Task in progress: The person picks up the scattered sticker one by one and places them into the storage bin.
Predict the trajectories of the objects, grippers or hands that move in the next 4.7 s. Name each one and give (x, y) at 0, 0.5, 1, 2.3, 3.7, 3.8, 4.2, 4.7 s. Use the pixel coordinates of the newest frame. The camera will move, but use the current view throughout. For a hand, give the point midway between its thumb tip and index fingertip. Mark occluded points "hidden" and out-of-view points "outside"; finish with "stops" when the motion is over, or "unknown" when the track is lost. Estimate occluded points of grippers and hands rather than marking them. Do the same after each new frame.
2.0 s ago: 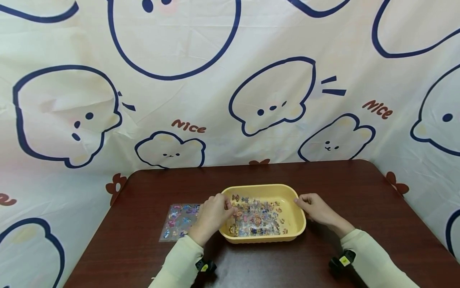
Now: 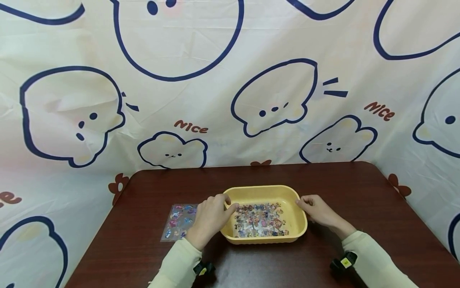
left hand: (229, 205) (223, 202) (215, 201) (191, 205) (174, 218) (174, 219) (174, 222) (173, 216)

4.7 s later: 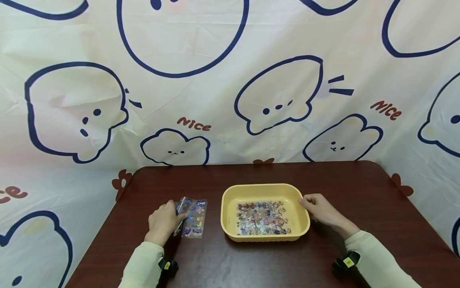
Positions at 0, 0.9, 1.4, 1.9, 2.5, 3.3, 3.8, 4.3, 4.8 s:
clear pony sticker sheet with corner logo: (188, 218) (189, 216) (188, 215) (188, 213) (188, 209) (187, 200) (192, 194) (198, 196) (205, 198)
left hand: (175, 213) (169, 209) (171, 207) (171, 205) (170, 200) (167, 191) (171, 187) (178, 188) (185, 191)

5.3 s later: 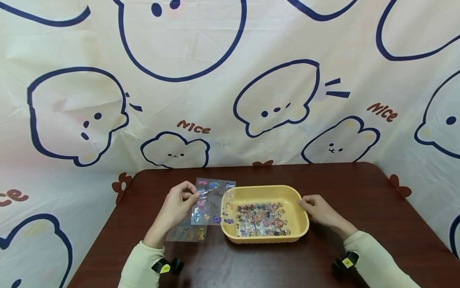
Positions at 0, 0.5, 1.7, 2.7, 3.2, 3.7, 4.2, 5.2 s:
clear pony sticker sheet with corner logo: (213, 202) (222, 204) (240, 211) (249, 215) (250, 216) (252, 218) (256, 219) (256, 219)
left hand: (194, 195) (202, 196) (222, 202) (230, 206) (230, 209) (230, 211) (231, 209) (221, 202)

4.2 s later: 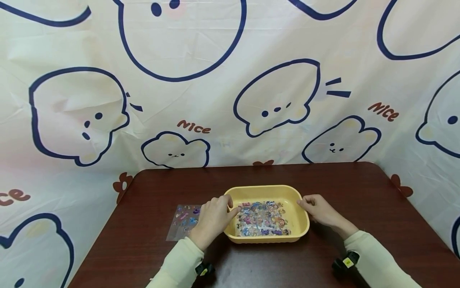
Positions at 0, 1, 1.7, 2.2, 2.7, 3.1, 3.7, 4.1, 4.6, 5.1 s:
left hand: (231, 209) (221, 202) (207, 198) (198, 197) (188, 200) (183, 204) (179, 216) (179, 217) (180, 215) (178, 209)

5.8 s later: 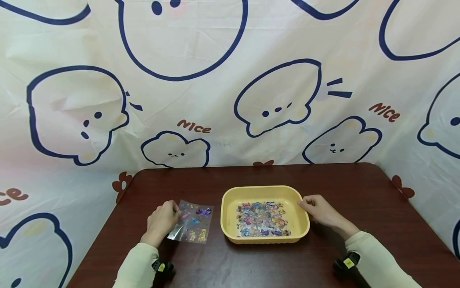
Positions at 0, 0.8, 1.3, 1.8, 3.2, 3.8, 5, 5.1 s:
clear sticker sheet with purple and yellow ponies: (190, 222) (191, 220) (191, 216) (190, 212) (199, 204) (207, 204) (228, 205) (231, 206)
left hand: (174, 213) (172, 212) (170, 209) (169, 206) (177, 196) (186, 195) (207, 197) (209, 198)

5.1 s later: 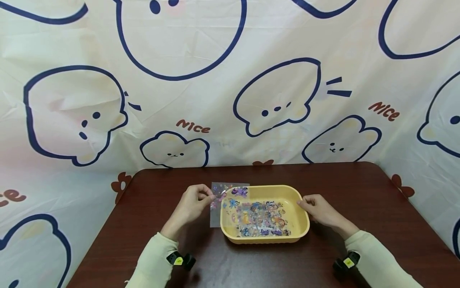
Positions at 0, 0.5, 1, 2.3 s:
clear sticker sheet with purple and yellow ponies: (231, 206) (239, 207) (243, 210) (252, 217)
left hand: (209, 198) (217, 199) (222, 201) (228, 209)

